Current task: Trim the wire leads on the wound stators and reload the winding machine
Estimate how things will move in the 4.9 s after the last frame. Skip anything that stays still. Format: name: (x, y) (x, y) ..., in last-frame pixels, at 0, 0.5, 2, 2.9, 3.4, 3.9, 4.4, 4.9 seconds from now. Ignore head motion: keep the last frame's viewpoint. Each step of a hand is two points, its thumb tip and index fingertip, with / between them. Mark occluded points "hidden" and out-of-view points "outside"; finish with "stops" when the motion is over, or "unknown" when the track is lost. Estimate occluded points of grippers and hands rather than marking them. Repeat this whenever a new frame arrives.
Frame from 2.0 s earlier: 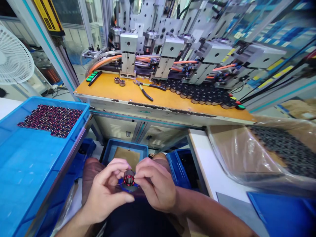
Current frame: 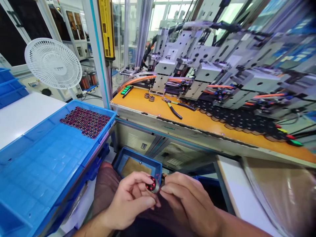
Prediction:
red-wire wound stator: (153, 185) (158, 191) (156, 179) (164, 182) (160, 180) (164, 181) (157, 179) (151, 177)
left hand: (153, 203)/(151, 187) (156, 195)/(160, 193) (155, 190)/(153, 180) (164, 191)/(165, 175) (158, 186)/(162, 177) (160, 187)/(164, 179) (155, 185)/(163, 180) (147, 184)/(157, 184)
right hand: (167, 192)/(162, 193) (172, 196)/(167, 197) (161, 187)/(163, 190) (173, 193)/(168, 184) (174, 186)/(174, 190) (173, 187)/(169, 188) (190, 195)/(179, 186) (168, 135)/(170, 135)

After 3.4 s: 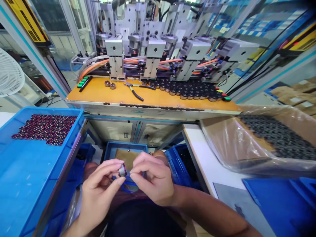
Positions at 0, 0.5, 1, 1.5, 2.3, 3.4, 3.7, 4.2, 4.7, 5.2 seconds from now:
red-wire wound stator: (122, 171) (123, 172) (120, 171) (112, 173) (104, 169) (111, 170) (111, 170) (111, 171) (109, 173) (111, 174)
green and black wire cutters: (137, 89) (137, 89) (137, 89) (137, 89) (145, 113) (136, 188) (135, 188) (136, 188) (140, 184) (136, 189)
left hand: (122, 178)/(122, 168) (124, 178)/(124, 169) (121, 177)/(124, 171) (111, 180)/(117, 177) (103, 176)/(104, 172) (110, 178)/(113, 173) unknown
right hand: (130, 173)/(130, 178) (128, 176)/(126, 177) (141, 178)/(133, 173) (123, 125)/(127, 124) (148, 123)/(144, 110) (144, 208)/(125, 177) (142, 207)/(124, 178) (140, 208)/(124, 196) (144, 208)/(127, 188) (144, 216)/(125, 201)

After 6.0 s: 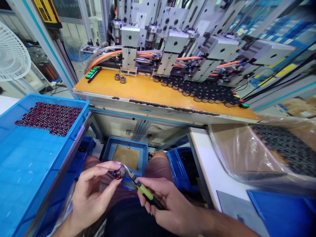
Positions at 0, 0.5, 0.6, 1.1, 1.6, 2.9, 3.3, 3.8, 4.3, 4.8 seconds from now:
red-wire wound stator: (119, 172) (115, 172) (113, 172) (90, 189) (21, 157) hidden hidden hidden hidden hidden
copper-wire wound stator: (117, 77) (117, 77) (117, 77) (117, 77) (117, 77) (117, 77) (111, 73) (84, 76) (107, 170) (118, 175)
green and black wire cutters: (143, 189) (137, 184) (137, 182) (148, 96) (142, 90) (145, 78) (140, 80) (138, 84) (146, 86) (146, 86)
left hand: (115, 182)/(107, 171) (112, 180)/(104, 170) (110, 179)/(101, 168) (89, 194)/(91, 180) (28, 152)/(29, 152) (67, 102)/(53, 90) (122, 75)/(119, 74) (96, 77)/(85, 63) (110, 174)/(95, 153) (124, 183)/(112, 157)
right hand: (150, 218)/(134, 203) (143, 208)/(136, 200) (140, 206)/(133, 195) (150, 108)/(147, 93) (142, 93)/(145, 87) (140, 82)/(145, 81) (138, 84)/(141, 81) (135, 87)/(137, 84) (129, 124)/(123, 110) (136, 189)/(136, 194)

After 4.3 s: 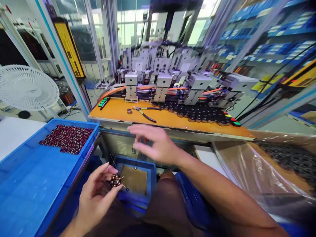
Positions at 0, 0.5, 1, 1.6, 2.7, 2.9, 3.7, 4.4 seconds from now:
copper-wire wound stator: (116, 180) (125, 186) (128, 186) (129, 184) (132, 193) (138, 202) (132, 199) (129, 204)
left hand: (118, 184)/(108, 164) (129, 194)/(120, 169) (127, 193)/(119, 170) (128, 190)/(122, 168) (130, 197)/(133, 185) (135, 205)/(137, 186) (131, 205)/(133, 192) (130, 219)/(132, 198)
right hand: (133, 142)/(128, 132) (140, 198)/(140, 205) (127, 194)/(136, 184) (135, 178)/(140, 185) (139, 189)/(143, 186) (130, 194)/(131, 189) (137, 190)/(137, 199) (138, 202)/(141, 209)

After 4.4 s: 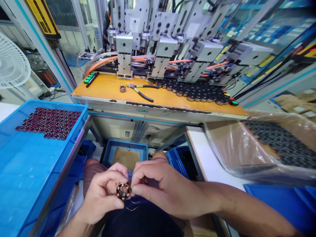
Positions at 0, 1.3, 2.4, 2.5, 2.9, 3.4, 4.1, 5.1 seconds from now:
copper-wire wound stator: (123, 191) (131, 179) (127, 199) (130, 197) (117, 183) (118, 191) (119, 185) (122, 177)
left hand: (125, 208)/(126, 186) (133, 200)/(131, 167) (119, 219)/(131, 179) (127, 207)/(136, 189) (118, 214)/(110, 195) (119, 199)/(126, 190) (116, 190)/(125, 185) (120, 180)/(127, 174)
right hand: (133, 190)/(137, 196) (139, 184)/(136, 185) unknown

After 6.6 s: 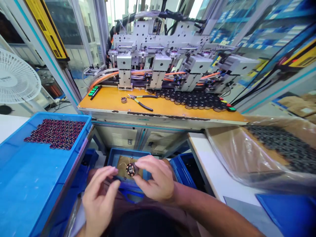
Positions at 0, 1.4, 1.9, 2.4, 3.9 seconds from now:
copper-wire wound stator: (131, 170) (129, 177) (121, 174) (107, 173) (118, 174)
green and black wire cutters: (141, 101) (141, 101) (140, 99) (150, 115) (141, 196)
left hand: (118, 175)/(115, 164) (127, 182)/(132, 176) (119, 182)/(122, 178) (106, 181)/(107, 176) (115, 182)/(118, 177)
right hand: (136, 170)/(134, 168) (138, 182)/(135, 175) (137, 111)/(138, 107) (153, 126)/(149, 118) (148, 213)/(128, 191)

